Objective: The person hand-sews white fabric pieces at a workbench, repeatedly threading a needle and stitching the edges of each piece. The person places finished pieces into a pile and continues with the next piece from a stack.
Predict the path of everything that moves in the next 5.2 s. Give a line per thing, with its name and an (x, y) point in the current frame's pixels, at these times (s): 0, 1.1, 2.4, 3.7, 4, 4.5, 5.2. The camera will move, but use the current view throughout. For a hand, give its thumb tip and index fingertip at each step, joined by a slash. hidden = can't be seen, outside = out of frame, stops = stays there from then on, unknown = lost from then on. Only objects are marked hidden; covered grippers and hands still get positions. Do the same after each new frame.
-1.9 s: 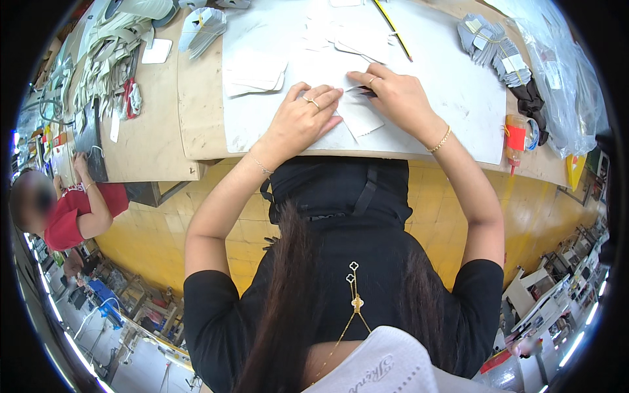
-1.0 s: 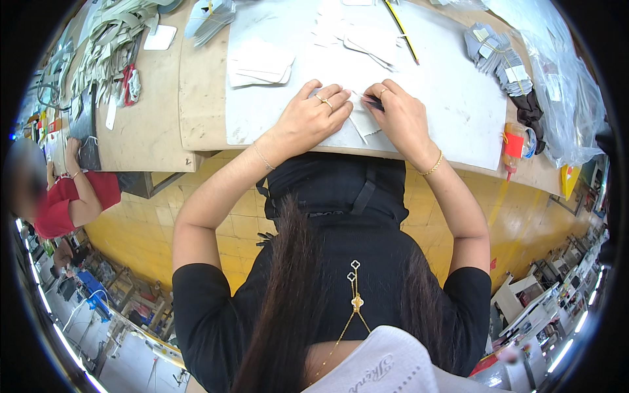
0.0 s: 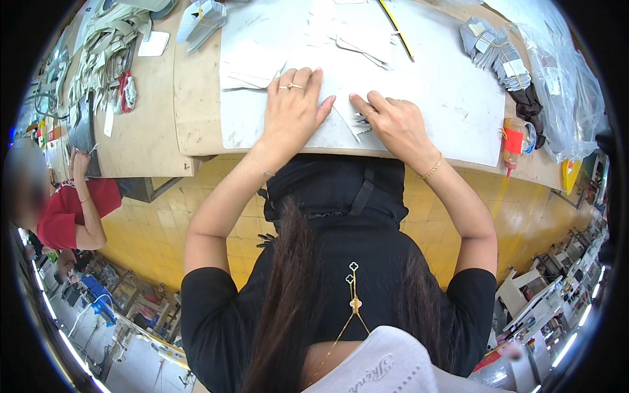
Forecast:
black thread snips: (362, 120) (381, 134) (422, 113) hidden (461, 119) (279, 66) hidden
white fabric piece: (346, 112) (349, 112) (362, 88) (364, 42) stops
long thin white tape strip: hidden hidden hidden hidden (151, 81) (303, 129) (464, 174)
black spool of white tape: (144, 4) (144, 4) (144, 4) (144, 4) outside (84, 58) (149, 31)
left hand: (324, 101)/(326, 75) (334, 115)/(350, 94) (362, 89)/(355, 74) (133, 15)/(138, 16) (175, 127)/(177, 131) (390, 245)/(376, 235) (136, 3)/outside
right hand: (370, 113)/(355, 96) (389, 128)/(374, 109) (418, 115)/(426, 107) (469, 135)/(475, 133) (446, 105)/(441, 105) (236, 69)/(238, 77) (531, 331)/(535, 328)

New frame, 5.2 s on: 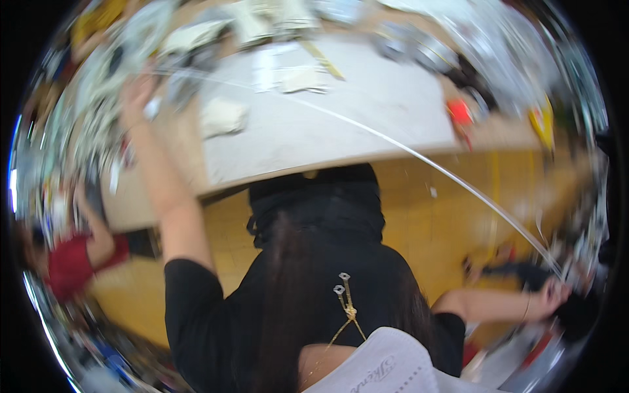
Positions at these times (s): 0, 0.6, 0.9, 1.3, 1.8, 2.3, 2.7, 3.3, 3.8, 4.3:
black thread snips: hidden hidden (493, 180) (247, 68) (165, 43) (157, 60) (183, 17) outside (547, 104) (597, 185)
long thin white tape strip: (393, 141) (433, 195) (349, 160) (287, 127) (242, 96) (235, 89) (219, 109) (252, 194) (345, 182) (443, 211)
black spool of white tape: (157, 80) (240, 62) (146, 71) (139, 67) stops
left hand: (130, 75)/(146, 65) (434, 161)/(437, 158) (454, 260)/(450, 256) (413, 242)/(407, 235) (153, 65)/(159, 68) (162, 62)/(167, 61) (149, 45)/(156, 42) outside (222, 91)/(213, 80) (230, 111)/(220, 102)
right hand: (565, 290)/(568, 285) (509, 289)/(505, 295) (484, 173)/(483, 176) (237, 85)/(246, 62) (170, 45)/(162, 39) (163, 57)/(154, 56) (161, 43)/(165, 32) outside (551, 73)/(550, 67) (596, 147)/(593, 147)

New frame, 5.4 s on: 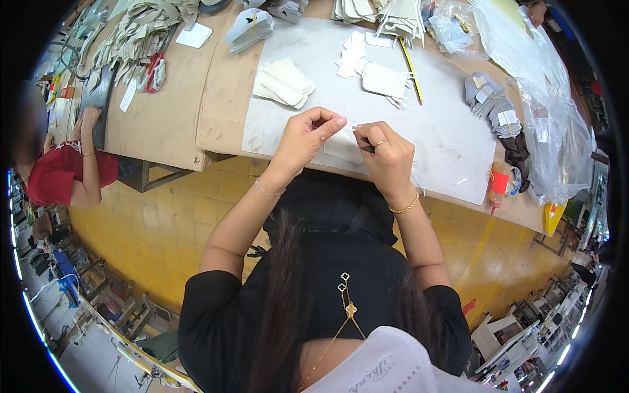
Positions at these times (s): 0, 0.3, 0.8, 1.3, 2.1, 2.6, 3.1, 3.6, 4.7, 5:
black thread snips: (368, 147) (381, 139) (372, 155) (381, 158) (365, 136) (358, 127) (354, 128) (385, 154) (391, 128) (391, 139)
white fabric piece: (342, 144) (342, 144) (342, 144) (342, 144) (341, 143) (337, 142) (336, 142) (349, 146) (364, 134) (367, 136)
long thin white tape strip: (413, 177) (357, 153) (331, 145) (339, 164) (463, 215) (370, 175) (369, 175) (377, 178) (396, 173) (390, 177)
left hand: (344, 124)/(340, 125) (335, 143)/(332, 136) (321, 142)/(318, 147) (329, 160)/(323, 161) (330, 153)/(333, 138) (331, 158)/(331, 140) (330, 159)/(331, 140) (328, 156)/(337, 134) (350, 151)/(358, 136) (350, 151)/(358, 137)
right hand: (358, 134)/(361, 132) (357, 135)/(343, 146) (345, 155)/(344, 145) (344, 164)/(351, 166) (493, 236)/(492, 230) (341, 129)/(344, 140) (338, 129)/(343, 140) (369, 152)/(375, 163) (378, 127)/(378, 118) (384, 135)/(381, 122)

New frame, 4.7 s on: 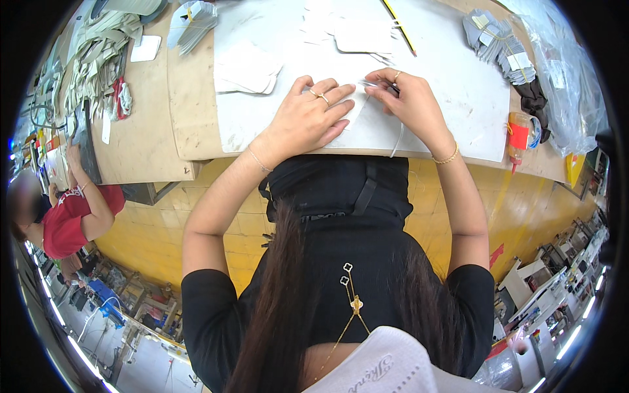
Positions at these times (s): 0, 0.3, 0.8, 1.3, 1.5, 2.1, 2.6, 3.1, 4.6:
black thread snips: (385, 87) (388, 100) (379, 112) (370, 114) (375, 105) (381, 107) (374, 121) (362, 102) (378, 136)
white fabric piece: (351, 104) (354, 107) (355, 108) (351, 108) (352, 111) (360, 121) (359, 123) (344, 111) (343, 127)
long thin white tape strip: (399, 140) (394, 145) (393, 151) (393, 152) (392, 146) (394, 154) hidden hidden hidden
left hand: (342, 123)/(348, 104) (342, 123)/(348, 106) (342, 122)/(346, 106) (340, 114)/(357, 85) (339, 103)/(345, 86) (343, 113)/(350, 99) (344, 112)/(352, 96) (330, 106)/(341, 86) (339, 119)/(337, 110)
right hand: (369, 90)/(368, 79) (378, 97)/(372, 83) (387, 107)/(369, 88) (384, 110)/(371, 89) (383, 101)/(366, 82) (371, 104)/(368, 93) (377, 119)/(366, 100) (364, 109)/(352, 91) (370, 138)/(373, 112)

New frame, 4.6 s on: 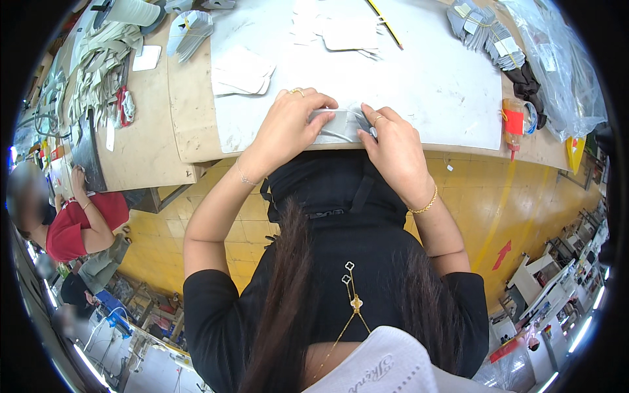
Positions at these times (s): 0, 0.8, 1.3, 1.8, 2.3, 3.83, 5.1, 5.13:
black thread snips: (371, 131) (439, 96) (423, 80) (458, 62) (342, 61) (355, 92) (379, 107) (379, 107)
white fabric piece: (336, 123) (349, 34) stops
white fabric piece: (247, 67) (250, 68) (252, 68) (239, 67) (321, 137) (330, 114) stops
long thin white tape strip: hidden (405, 137) (402, 128) (410, 126) (370, 125) (382, 136) (391, 148) (391, 148)
left hand: (332, 116)/(330, 107) (299, 38)/(283, 18) (249, 67)/(234, 51) (241, 61)/(233, 67) (332, 109)/(324, 89) (324, 132)/(324, 113) (322, 133)/(322, 108) (322, 134)/(323, 108)
right hand: (364, 133)/(366, 107) (423, 95)/(429, 79) (408, 82)/(410, 61) (435, 60)/(435, 26) (318, 66)/(304, 45) (327, 97)/(333, 98) (361, 110)/(377, 115) (361, 110)/(377, 116)

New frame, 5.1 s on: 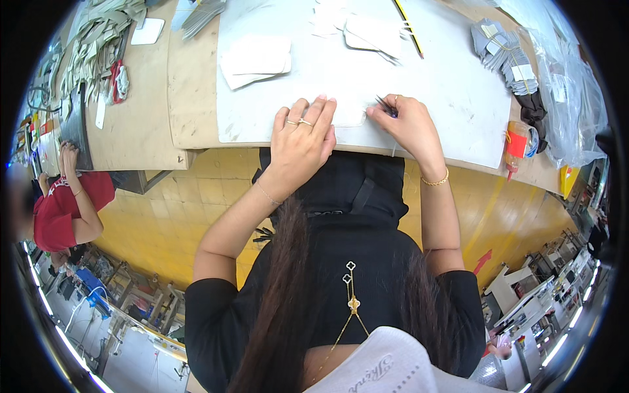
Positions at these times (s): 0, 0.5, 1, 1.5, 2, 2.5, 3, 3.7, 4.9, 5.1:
black thread snips: (388, 107) (373, 95) (379, 111) (380, 130) (374, 130) (373, 100) (374, 114) (364, 121) (358, 134) (354, 121)
white fabric piece: (342, 111) (350, 123) (352, 129) (353, 129) (353, 129) (351, 121) (354, 126) (352, 126) (352, 127) (340, 118)
left hand: (327, 127)/(331, 101) (336, 135)/(341, 115) (342, 123)/(357, 110) (340, 124)/(358, 111) (339, 123)/(358, 109) (338, 117)/(346, 99) (339, 123)/(344, 105) (339, 123)/(346, 105) (340, 119)/(343, 95) (326, 106)/(333, 81)
right hand: (369, 108)/(384, 115) (367, 102)/(377, 95) (383, 112)/(378, 100) (386, 125)/(379, 106) (384, 126)/(379, 109) (362, 102)/(364, 93) (362, 113)/(364, 104) (359, 119)/(362, 104) (367, 126)/(359, 110) (361, 116)/(353, 99)

